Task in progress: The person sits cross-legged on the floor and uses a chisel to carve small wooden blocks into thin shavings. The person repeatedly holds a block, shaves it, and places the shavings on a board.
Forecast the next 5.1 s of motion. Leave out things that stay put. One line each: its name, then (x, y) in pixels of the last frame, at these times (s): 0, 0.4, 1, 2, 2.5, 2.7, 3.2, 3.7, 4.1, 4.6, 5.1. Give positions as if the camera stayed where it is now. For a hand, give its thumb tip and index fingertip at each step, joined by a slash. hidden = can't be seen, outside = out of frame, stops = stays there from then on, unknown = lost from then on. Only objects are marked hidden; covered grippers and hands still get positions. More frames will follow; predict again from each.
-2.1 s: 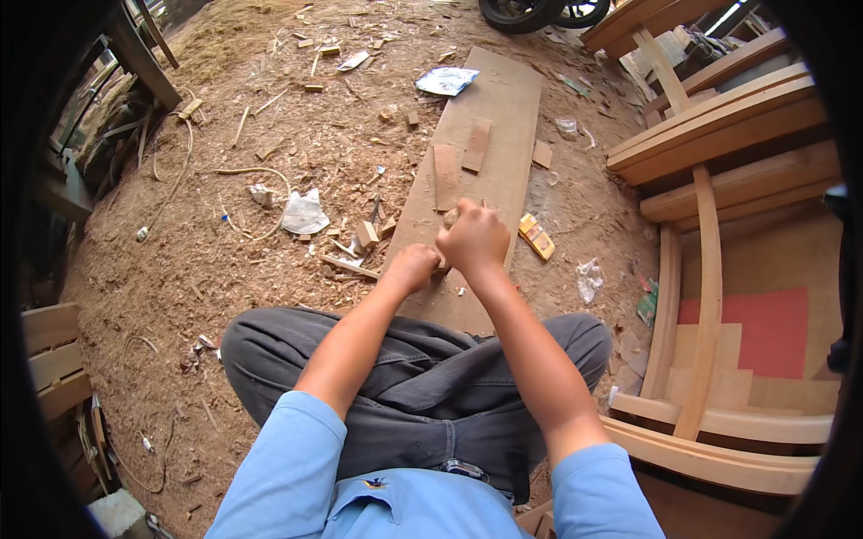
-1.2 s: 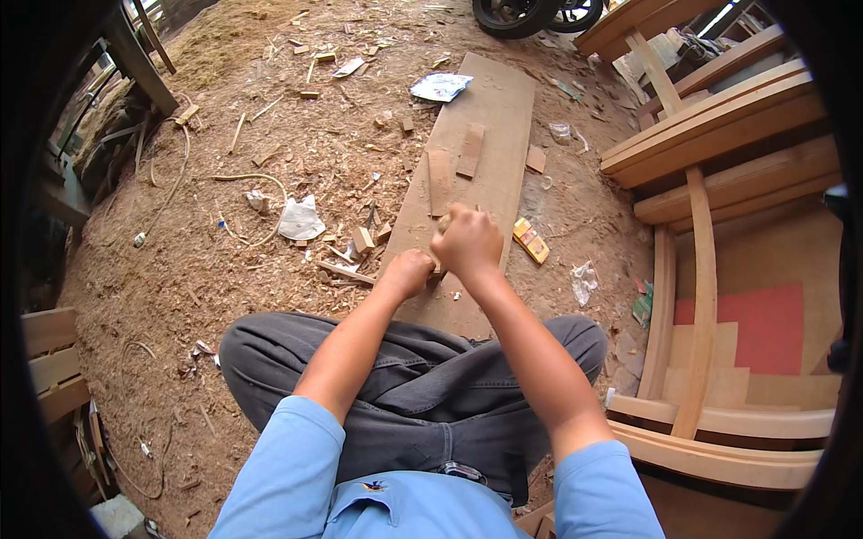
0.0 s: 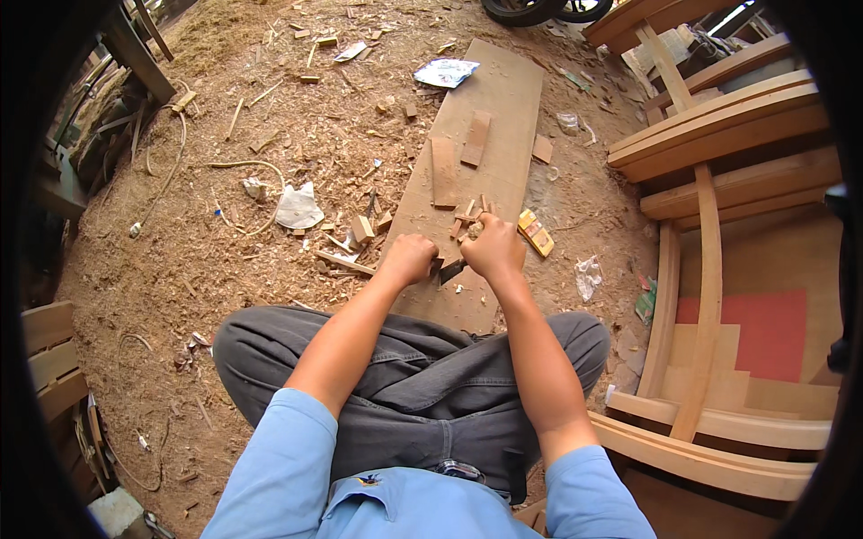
wide metal chisel: (464, 252) (539, 218) (555, 212) (556, 214) (548, 215) stops
thin wooden sliver: hidden hidden hidden hidden hidden hidden hidden (513, 278) (473, 221) stops
left hand: (429, 262)/(430, 258) (453, 275)/(456, 257) (502, 331)/(498, 329) (507, 308)/(509, 308) (515, 333)/(512, 334) (513, 339)/(511, 340) (507, 339)/(505, 339) (516, 281)/(517, 277) (471, 223)/(468, 222) (505, 318)/(510, 317) (508, 335)/(505, 336)
right hand: (470, 240)/(481, 220) (553, 206)/(561, 206) (587, 196)/(594, 203) (587, 198)/(594, 205) (583, 198)/(591, 203) (577, 197)/(585, 202) (577, 198)/(583, 204) (578, 198)/(584, 208) (578, 196)/(584, 207) (573, 196)/(581, 206) (570, 196)/(579, 206)

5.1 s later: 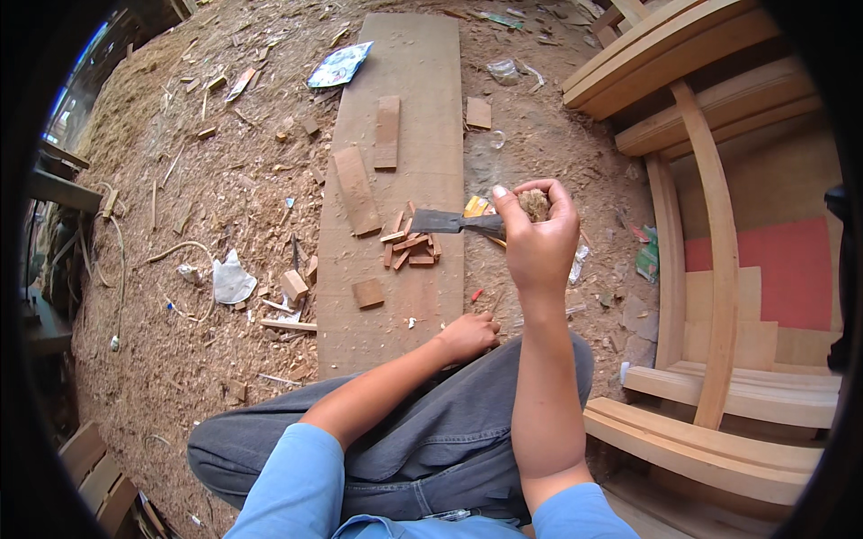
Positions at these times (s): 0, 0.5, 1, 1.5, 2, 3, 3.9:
wide metal chisel: (476, 224) (475, 225) (473, 224) (476, 229) (461, 234) (457, 236) (463, 243)
left hand: (490, 345)/(488, 345) (488, 344)/(484, 343) (490, 348)/(486, 346) (484, 336)/(487, 331) (493, 325)/(495, 322) (497, 351)/(493, 350) (382, 302)/(376, 285)
right hand: (501, 190)/(519, 199) (501, 191)/(520, 198) (501, 191)/(518, 198) (505, 192)/(523, 200) (494, 199)/(511, 206) (487, 202)/(506, 210) (472, 204)/(496, 206)

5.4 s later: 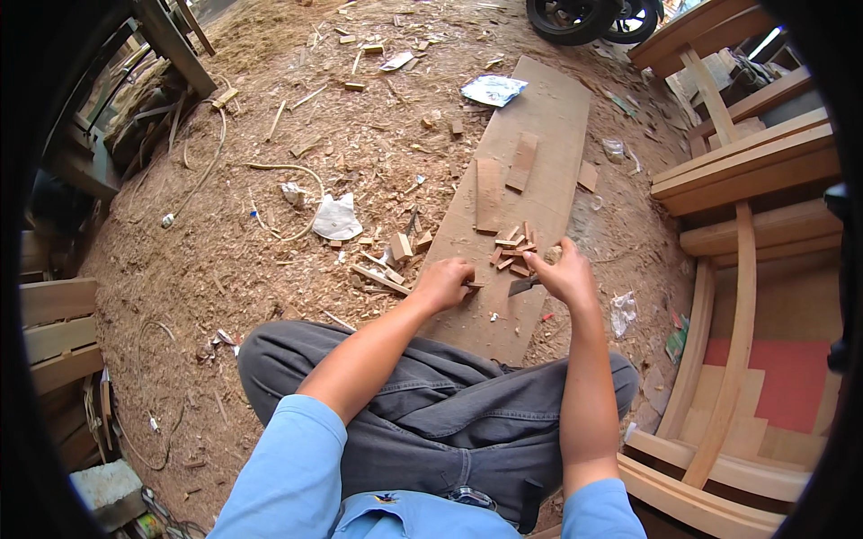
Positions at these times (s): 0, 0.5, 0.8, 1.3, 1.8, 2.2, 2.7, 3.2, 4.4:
wide metal chisel: (533, 279) (524, 266) (526, 266) (531, 265) (505, 267) (499, 253) (479, 242) (479, 237) (488, 246)
right hand: (527, 257)/(559, 250) (513, 242)/(539, 239) (518, 239)/(540, 233) (536, 232)/(548, 231) (508, 237)/(519, 239) (495, 236)/(507, 234) (475, 236)/(490, 228) (476, 227)/(488, 224) (484, 231)/(501, 216)

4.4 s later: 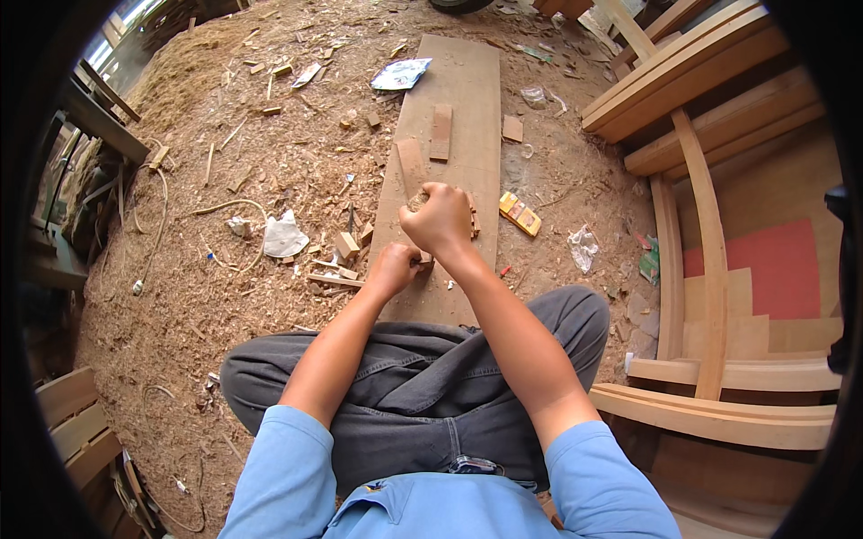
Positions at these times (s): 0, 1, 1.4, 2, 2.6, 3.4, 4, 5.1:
wide metal chisel: (419, 222) (413, 229) (421, 229) (434, 243) (431, 244) (426, 240) (423, 237) (427, 233)
right hand: (410, 209)/(424, 191) (404, 219)/(420, 214) (408, 218)/(423, 216) (422, 229)/(438, 229) (425, 215)/(439, 218) (408, 228)/(427, 222) stops

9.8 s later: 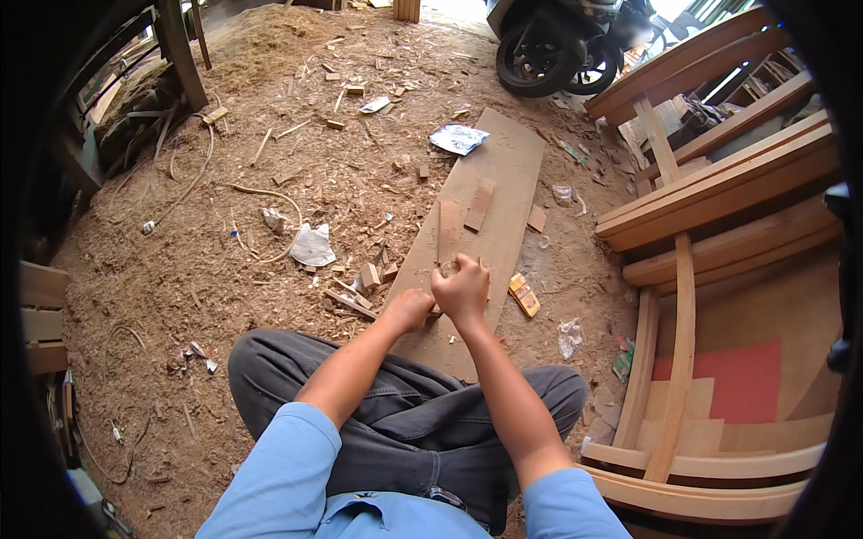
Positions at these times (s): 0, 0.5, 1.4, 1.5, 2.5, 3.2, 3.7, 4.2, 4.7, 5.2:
wide metal chisel: (445, 284) (450, 287) (491, 254) (486, 264) (454, 287) (450, 291) (447, 295) (444, 294) (444, 297) (439, 291)
small square wooden block: (434, 313) (436, 313) (460, 276) (456, 276) (434, 312) stops
left hand: (425, 313)/(427, 311) (425, 313)/(427, 309) (453, 281)/(454, 279) (448, 289)/(448, 288) (427, 312)/(428, 308) stops
right hand: (441, 270)/(454, 274) (448, 267)/(459, 273) (493, 231)/(505, 241) (483, 244)/(494, 255) (452, 270)/(463, 276) (447, 278)/(454, 265) (445, 278)/(455, 269) (444, 287)/(448, 272) (446, 285)/(452, 275) (444, 287)/(441, 271)

